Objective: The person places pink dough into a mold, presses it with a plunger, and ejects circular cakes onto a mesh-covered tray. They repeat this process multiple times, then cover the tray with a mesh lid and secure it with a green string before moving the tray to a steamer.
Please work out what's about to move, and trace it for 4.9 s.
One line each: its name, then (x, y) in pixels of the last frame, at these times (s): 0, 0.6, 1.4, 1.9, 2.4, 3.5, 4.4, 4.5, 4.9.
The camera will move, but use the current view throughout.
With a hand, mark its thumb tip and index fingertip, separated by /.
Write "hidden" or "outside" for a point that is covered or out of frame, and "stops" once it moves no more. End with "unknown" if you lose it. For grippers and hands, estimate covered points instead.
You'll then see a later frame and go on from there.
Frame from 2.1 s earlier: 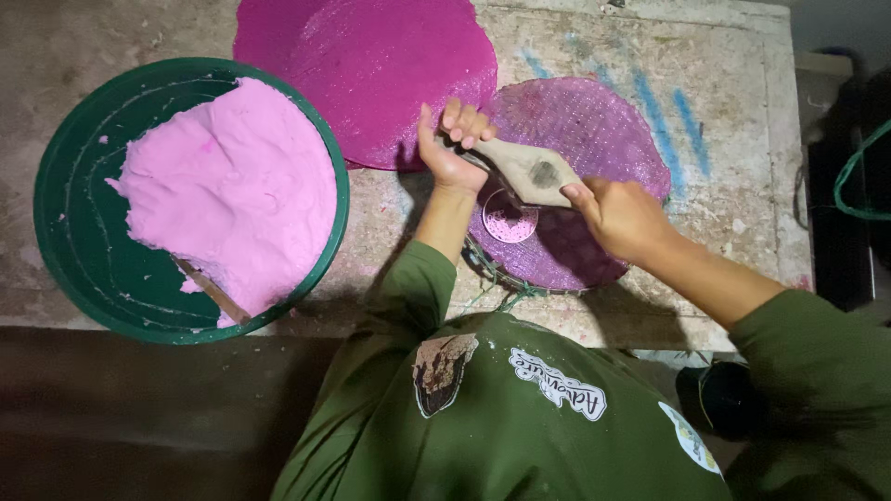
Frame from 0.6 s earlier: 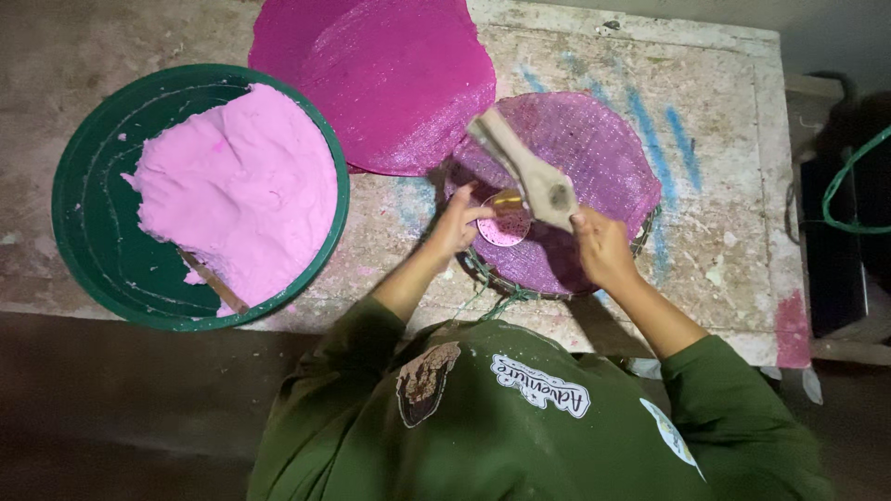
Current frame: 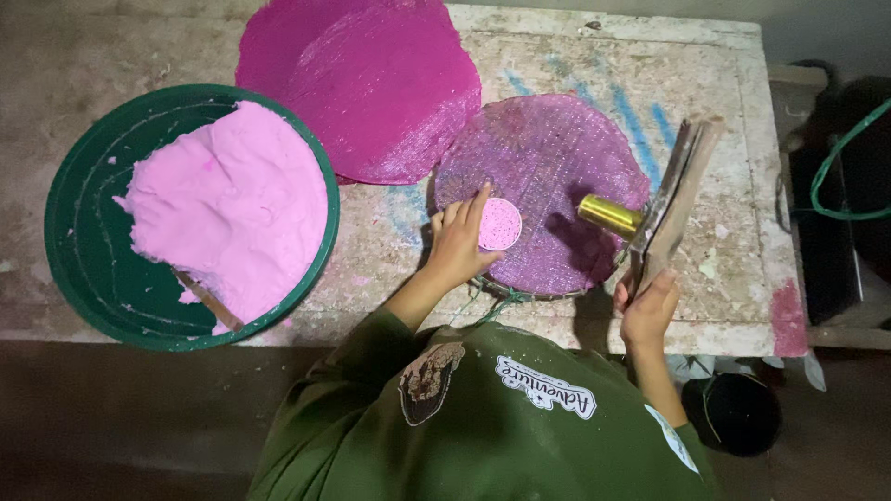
wooden press mold with brass cylinder: (638, 227) (634, 220) (477, 256) (466, 195) (331, 189) (139, 265) (184, 262) (181, 262) (144, 249)
wooden plunger with white piston: (671, 216) (667, 201) (616, 380) (592, 154) (317, 95) (87, 189) (121, 197) (118, 197) (100, 169)
thin white ring: (496, 224) (504, 149) (483, 141) stops
wooden-handled dough spatula: (207, 299) (207, 299) (207, 299) (207, 299) (207, 299) (207, 299) (206, 263) (193, 275) (201, 249)
left hand: (499, 256)/(483, 183) (540, 237)/(554, 141) (477, 272)/(484, 250) (478, 222)/(486, 225) (361, 208)/(370, 212) (174, 256)/(142, 243) (218, 250)/(197, 241) (215, 248)/(194, 239) (166, 245)/(120, 218)
right hand: (674, 269)/(628, 278) (655, 274)/(628, 282) (684, 375)/(658, 331) (615, 140)/(609, 103) (391, 136)/(377, 120) (287, 193)/(264, 183) (320, 241)/(288, 237) (317, 258)/(275, 253) (332, 224)/(325, 229)

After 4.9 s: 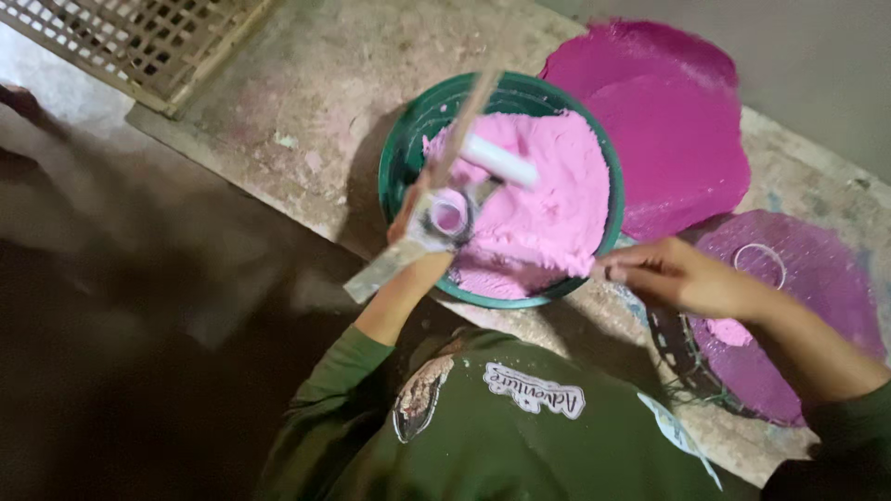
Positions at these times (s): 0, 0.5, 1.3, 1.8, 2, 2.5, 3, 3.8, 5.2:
wooden press mold with brass cylinder: (445, 217) (469, 229) (480, 173) (453, 156) (454, 160) (466, 182) (458, 186) (444, 144) (722, 333)
wooden plunger with white piston: (458, 142) (526, 178) (518, 94) (475, 81) (474, 75) (505, 109) (502, 126) (464, 63) (810, 368)
wooden-handled dough spatula: (557, 260) (541, 243) (476, 109) (527, 189) (553, 174) (554, 179) (536, 179) (535, 182) (496, 257)
left hand: (464, 222)/(443, 184) (497, 228)/(490, 196) (493, 176)/(477, 145) (470, 154)/(445, 106) (480, 165)/(455, 114) (479, 181)/(460, 124) (473, 189)/(462, 135) (456, 143)/(419, 82) (714, 372)/(736, 330)
right hand: (615, 277)/(590, 272) (572, 248)/(553, 228) (561, 199)/(528, 151) (553, 230)/(535, 190) (573, 215)/(557, 184) (595, 196)/(567, 175) (606, 201)/(567, 171) (556, 221)/(541, 193) (816, 439)/(783, 375)

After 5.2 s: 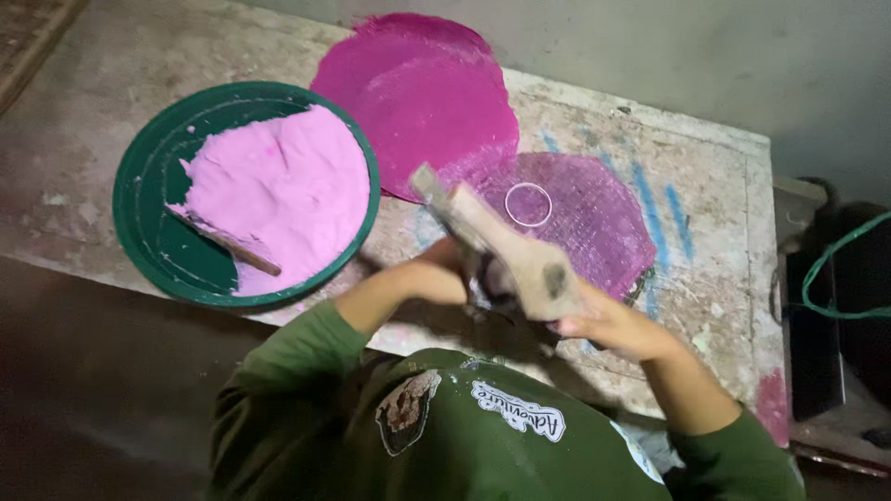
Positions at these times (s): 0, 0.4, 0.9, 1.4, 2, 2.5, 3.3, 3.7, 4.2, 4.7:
wooden press mold with brass cylinder: (484, 267) (640, 271) (661, 300) (650, 308) (534, 273) (513, 265) (512, 262) (517, 251) (546, 238) (664, 289)
wooden plunger with white piston: (543, 276) (700, 311) (720, 333) (706, 352) (575, 253) (541, 247) (543, 245) (550, 235) (595, 250) (708, 313)
thin white ring: (528, 205) (528, 205) (528, 205) (515, 264) (510, 265) (510, 265) (510, 265) (510, 265) (510, 265) (524, 247)
round tray covered in purple mesh: (564, 234) (553, 248) (565, 266) stops
left hand: (495, 304)/(511, 263) (484, 209)/(475, 195) (493, 285)/(495, 243) (495, 286)/(506, 270) (486, 186)/(501, 181) (463, 182)/(473, 187) (473, 180)/(482, 184) (479, 164)/(487, 171) (503, 228)/(516, 197) (511, 279)/(527, 211)
right hand: (551, 334)/(534, 289) (634, 358)/(625, 311) (635, 376)/(630, 337) (625, 388)/(623, 349) (602, 284)/(587, 332) (563, 271)/(576, 325) (563, 270)/(572, 313) (568, 260)/(578, 296) (608, 291)/(579, 292) (700, 354)/(656, 320)

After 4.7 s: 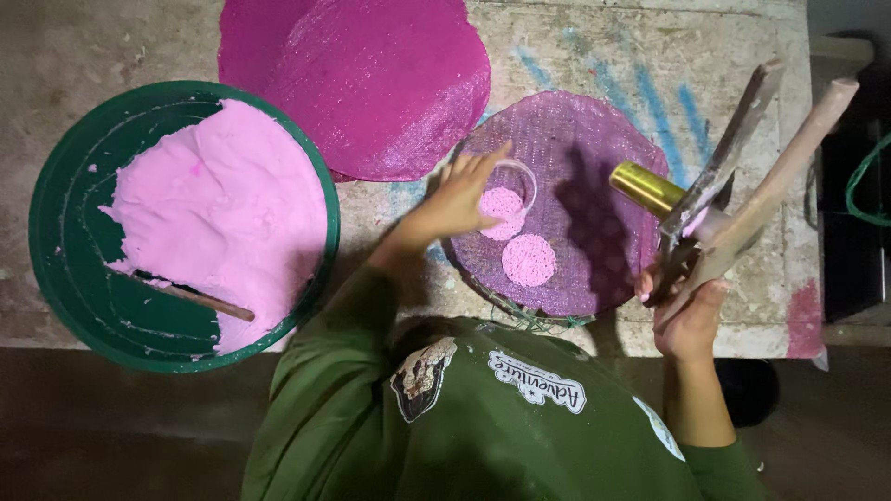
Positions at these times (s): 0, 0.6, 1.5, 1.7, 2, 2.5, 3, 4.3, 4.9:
wooden press mold with brass cylinder: (682, 212) (692, 224) (704, 237) (705, 235) (664, 215) (524, 192) (523, 192) (410, 166) (314, 391)
wooden plunger with white piston: (738, 234) (749, 241) (759, 258) (760, 257) (706, 229) (557, 162) (552, 168) (474, 131) (353, 421)
round tray covered in purple mesh: (560, 206) (560, 206) (576, 190) (566, 174) stops
left hand: (503, 225)/(507, 139) (481, 217)/(498, 188) (486, 206)/(474, 184) (487, 218)/(490, 190) (502, 201)/(503, 163) (429, 85)/(462, 108) (442, 108)/(462, 127) (538, 144)/(548, 118) (326, 405)/(362, 350)
right hand: (730, 288)/(674, 247) (737, 300)/(688, 264) (744, 316)/(683, 275) (741, 312)/(677, 273) (707, 282)/(647, 259) (591, 184)/(602, 221) (579, 188)/(603, 209) (564, 263)/(600, 179) (381, 406)/(401, 338)

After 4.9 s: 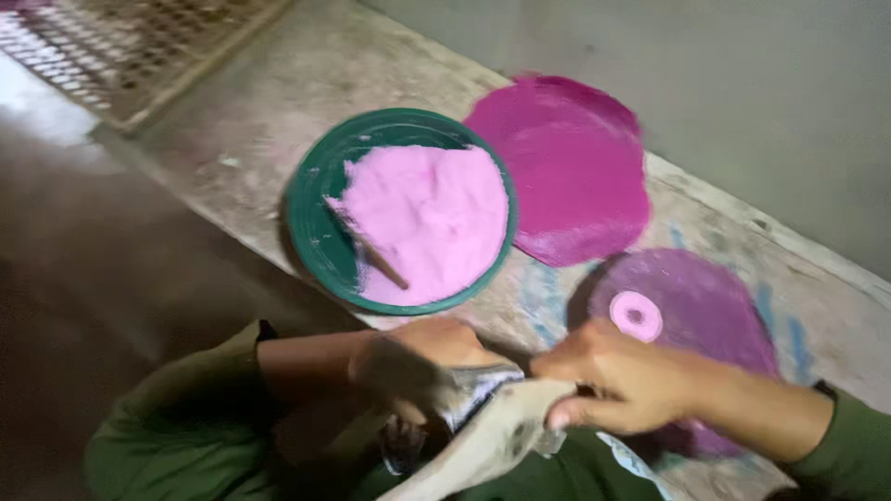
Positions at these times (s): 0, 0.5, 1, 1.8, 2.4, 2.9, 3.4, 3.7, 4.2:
wooden press mold with brass cylinder: (466, 392) (287, 232) (289, 219) (320, 238) (363, 247) (357, 225) (354, 227) (376, 228) (378, 229)
wooden plunger with white piston: (508, 429) (464, 274) (306, 153) (325, 174) (422, 182) (404, 156) (394, 177) (430, 195) (431, 192)
wooden-handled dough spatula: (372, 250) (372, 250) (347, 222) (414, 273) (446, 237) (412, 186) (394, 205) (371, 220) (358, 227)
left hand: (475, 407)/(516, 383) (328, 284)/(358, 272) (321, 225)/(323, 222) (351, 239)/(345, 237) (399, 246)/(387, 202) (389, 204)/(384, 174) (383, 230)/(386, 204) (392, 233)/(400, 204) (397, 236)/(394, 193)
right hand: (557, 425)/(567, 389) (517, 242)/(503, 238) (373, 252)/(373, 242) (462, 294)/(433, 278) (494, 253)/(481, 247) (444, 199)/(443, 193) (474, 235)/(462, 225) (429, 232)/(416, 212) (408, 230)/(392, 215)

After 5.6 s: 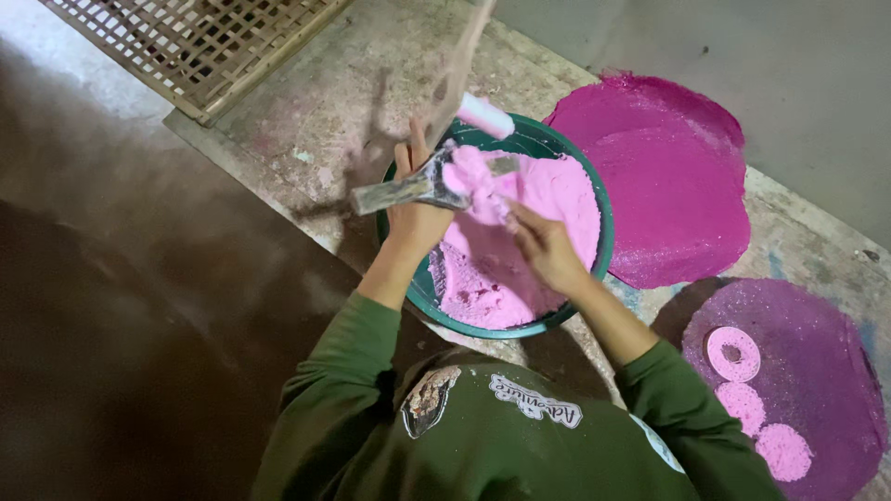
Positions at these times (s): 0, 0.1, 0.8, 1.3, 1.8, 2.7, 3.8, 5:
wooden press mold with brass cylinder: (443, 181) (437, 174) (549, 287) (683, 354) (732, 420) (713, 370) (849, 500) outside
wooden plunger with white piston: (452, 100) (445, 106) (723, 295) (779, 409) (807, 437) (769, 379) outside outside
thin white ring: (732, 354) (732, 354) (732, 354) (732, 354) (732, 354) (732, 354) (681, 362) (666, 348)
wooden-handled dough spatula: (498, 206) (486, 213) (468, 260) (454, 297) stops
round tray covered in purple mesh: (784, 387) (784, 387) (784, 387) (784, 387) (784, 387) (784, 387) (784, 387) (730, 400)
left hand: (453, 184)/(406, 121) (432, 172)/(396, 111) (565, 322)/(576, 307) (688, 402)/(741, 368) (729, 283)/(811, 295) (721, 259)/(750, 275) (630, 371)/(685, 333) (624, 368)/(634, 316)
right hand: (511, 231)/(502, 201) (500, 238)/(490, 208) (724, 303)/(756, 219) (770, 452)/(853, 374) (822, 489)/(737, 478) (782, 427)/(754, 460) outside outside

